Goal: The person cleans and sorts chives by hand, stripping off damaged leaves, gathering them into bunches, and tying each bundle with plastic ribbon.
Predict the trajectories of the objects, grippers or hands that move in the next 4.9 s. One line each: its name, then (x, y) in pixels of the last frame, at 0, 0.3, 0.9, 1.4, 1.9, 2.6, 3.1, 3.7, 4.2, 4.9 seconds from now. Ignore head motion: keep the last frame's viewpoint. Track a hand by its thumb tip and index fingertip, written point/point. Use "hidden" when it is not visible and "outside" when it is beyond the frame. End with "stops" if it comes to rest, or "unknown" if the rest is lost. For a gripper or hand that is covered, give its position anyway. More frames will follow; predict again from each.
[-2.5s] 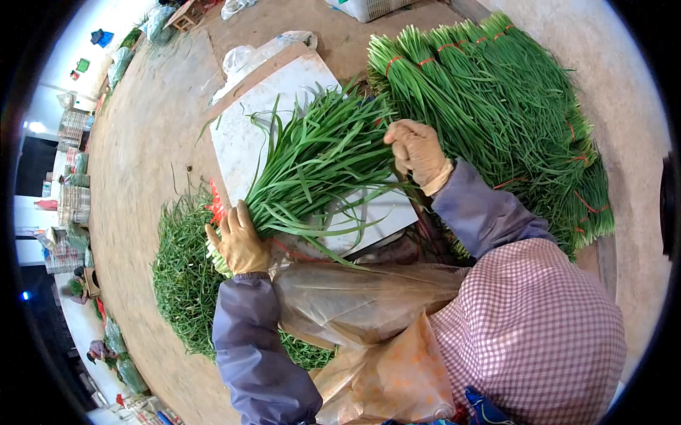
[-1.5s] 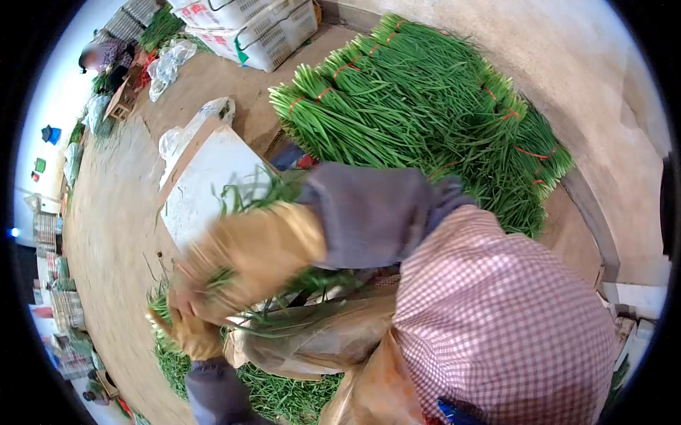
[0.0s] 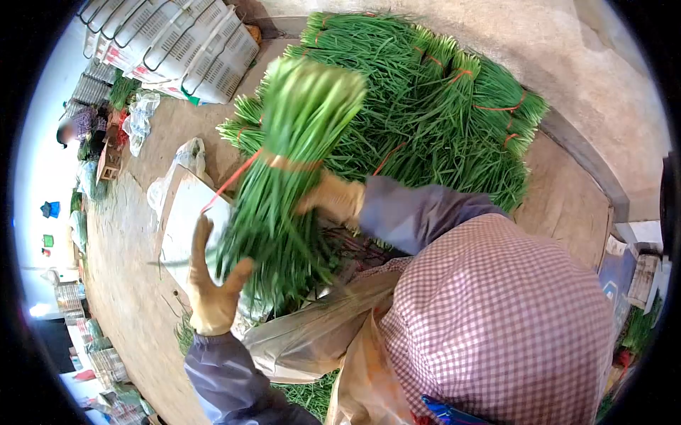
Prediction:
chive bundle tied with red ribbon: (289, 181) (342, 112) (469, 101) (474, 126) (427, 115) hidden hidden hidden hidden hidden
left hand: (252, 264)/(200, 221) (262, 317)/(258, 308) (267, 338)/(266, 337) (269, 342)/(268, 341) (238, 352)/(232, 343) outside outside outside outside unknown
right hand: (293, 214)/(269, 175) (372, 103)/(361, 101) (497, 101)/(487, 107) (497, 127)/(498, 140) (430, 109)/(435, 99) (215, 349)/(210, 342) (193, 356)/(193, 353) (196, 353)/(189, 351) outside outside

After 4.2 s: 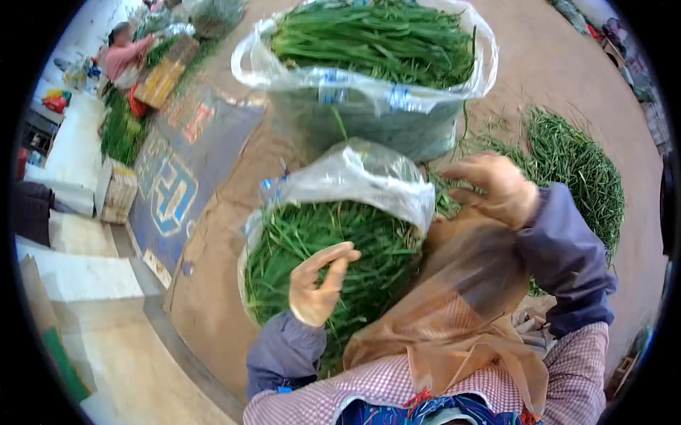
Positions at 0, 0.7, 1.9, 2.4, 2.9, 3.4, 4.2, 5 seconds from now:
large plastic bag of chives: (367, 69) (363, 62) (332, 35) (332, 35) (332, 35) (332, 35) (332, 35) (377, 57)
loose bunch of chives: hidden hidden (352, 10) (349, 48) (350, 27) (399, 25) (577, 95) (515, 26)
left hand: (342, 260)/(348, 247) (263, 58)/(254, 36) (347, 28)/(317, 13) (338, 49)/(322, 46) (345, 34)/(345, 19) (424, 62)/(402, 20) (306, 138)/(299, 123) (258, 16)/(256, 18)
right hand: (457, 195)/(447, 175) (333, 60)/(315, 16) (371, 26)/outside (343, 30)/outside (349, 57)/(328, 10) (375, 36)/(369, 3) (611, 62)/(603, 45) (465, 22)/(450, 8)

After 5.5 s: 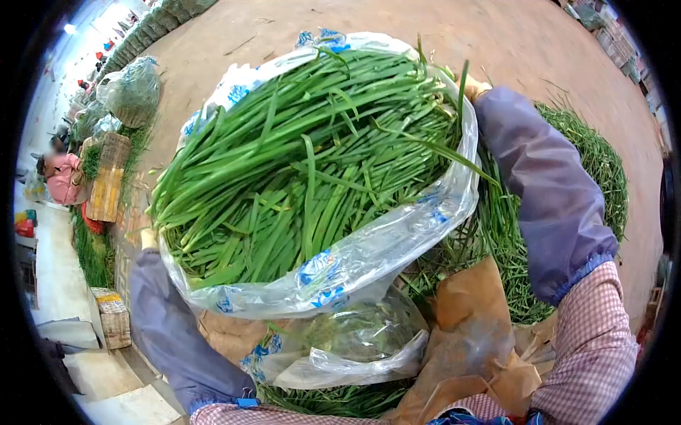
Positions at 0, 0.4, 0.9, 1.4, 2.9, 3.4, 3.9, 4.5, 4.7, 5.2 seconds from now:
large plastic bag of chives: (314, 175) (308, 181) (313, 197) (335, 209) (325, 219) (332, 221) (349, 236) (327, 204) (323, 200) (317, 186)
loose bunch of chives: (492, 165) (526, 163) (472, 212) (475, 300) (447, 220) (453, 280) (464, 258) (468, 247) (476, 248) (522, 284)
left hand: (152, 206)/(151, 204) (221, 310)/(203, 277) (248, 345)/(242, 340) (252, 337)/(247, 319) (276, 377)/(260, 366) (225, 327)/(212, 323) (270, 357)/(280, 349) (219, 319)/(220, 312) (215, 332)/(215, 327) (209, 328)/(207, 317)
right hand: (432, 92)/(436, 85) (506, 133)/(492, 96) (476, 213)/(463, 193) (470, 311)/(478, 291) (446, 213)/(445, 207) (444, 296)/(443, 269) (461, 255)/(455, 246) (464, 260)/(459, 235) (471, 249)/(463, 222) (513, 267)/(508, 239)

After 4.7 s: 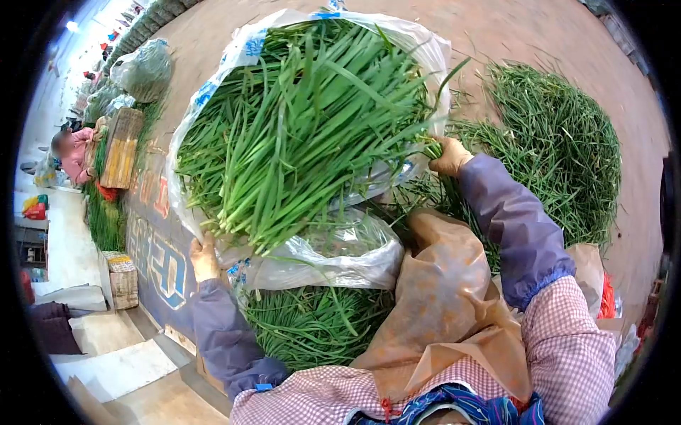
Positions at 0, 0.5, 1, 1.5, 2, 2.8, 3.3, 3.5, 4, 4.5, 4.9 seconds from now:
large plastic bag of chives: (309, 133) (307, 122) (306, 102) stops
loose bunch of chives: (438, 165) (483, 192) (615, 189) (529, 351) (521, 338) (528, 237) (519, 199) (507, 181) (492, 171) (470, 174) (504, 202)
heap of discarded chive leaves: (548, 154) (548, 154) (548, 154) (548, 154) (548, 154) (548, 154) (548, 154) (534, 196) (540, 167) (543, 169) (573, 203)
right hand: (432, 164)/(424, 142) (469, 173)/(460, 146) unknown

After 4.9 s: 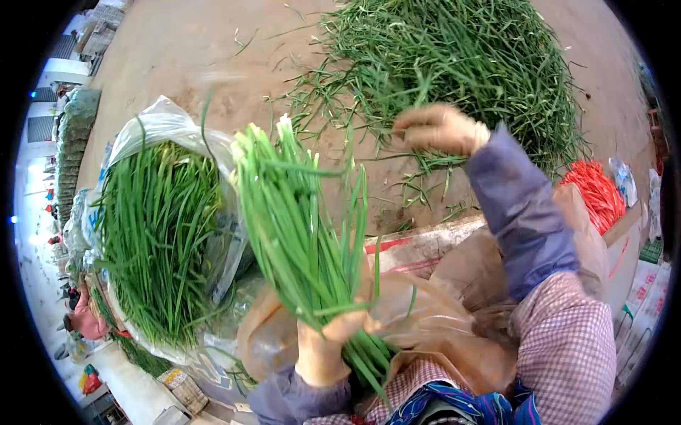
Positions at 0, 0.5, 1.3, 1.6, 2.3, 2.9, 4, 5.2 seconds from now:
loose bunch of chives: (309, 255) (389, 309) (398, 268) (365, 328) (295, 396) (301, 381) (288, 385) (309, 375)
left hand: (358, 318)/(357, 308) (414, 324)/(407, 312) (423, 284)/(417, 267) (388, 354)/(376, 319) outside/(300, 411) outside/(304, 402) outside/(311, 418) outside/(316, 401)
right hand: (407, 146)/(391, 126) (385, 238)/(363, 245) (408, 196)/(391, 193) (408, 321)/(389, 301) (360, 382)/(354, 328) (420, 310)/(411, 293) (438, 278)/(428, 261) (439, 309)/(443, 280)

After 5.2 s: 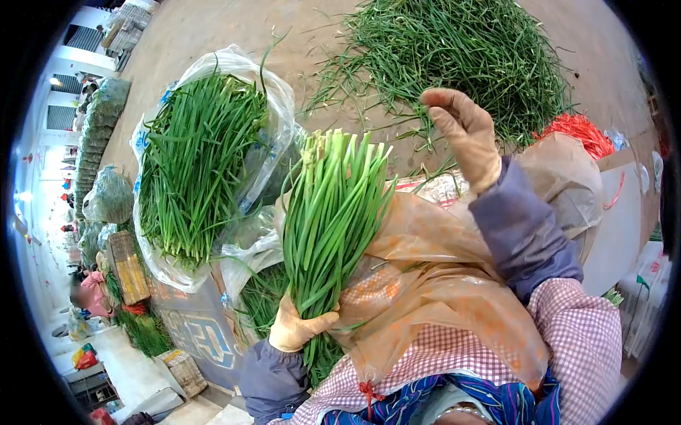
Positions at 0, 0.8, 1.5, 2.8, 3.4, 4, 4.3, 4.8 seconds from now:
loose bunch of chives: (325, 239) (347, 241) (363, 240) (344, 238) (355, 239) (344, 270) (353, 263) (349, 280)
a few chive stalks: hidden hidden (419, 189) (537, 176) (607, 201) (580, 260) stops
left hand: (339, 317)/(327, 284) (339, 313)/(314, 263) (341, 308)/(315, 255) (339, 320)/(315, 278) (328, 307)/(313, 268) (328, 312)/(303, 265) (330, 313)/(305, 266) (329, 321)/(310, 268)
right hand: (427, 115)/(424, 95) (405, 144)/(401, 122) (437, 99)/(429, 94) (472, 119)/(458, 134) (606, 169)/(611, 144) (350, 232)/(337, 219) (408, 112)/(397, 111) (353, 243)/(329, 226)

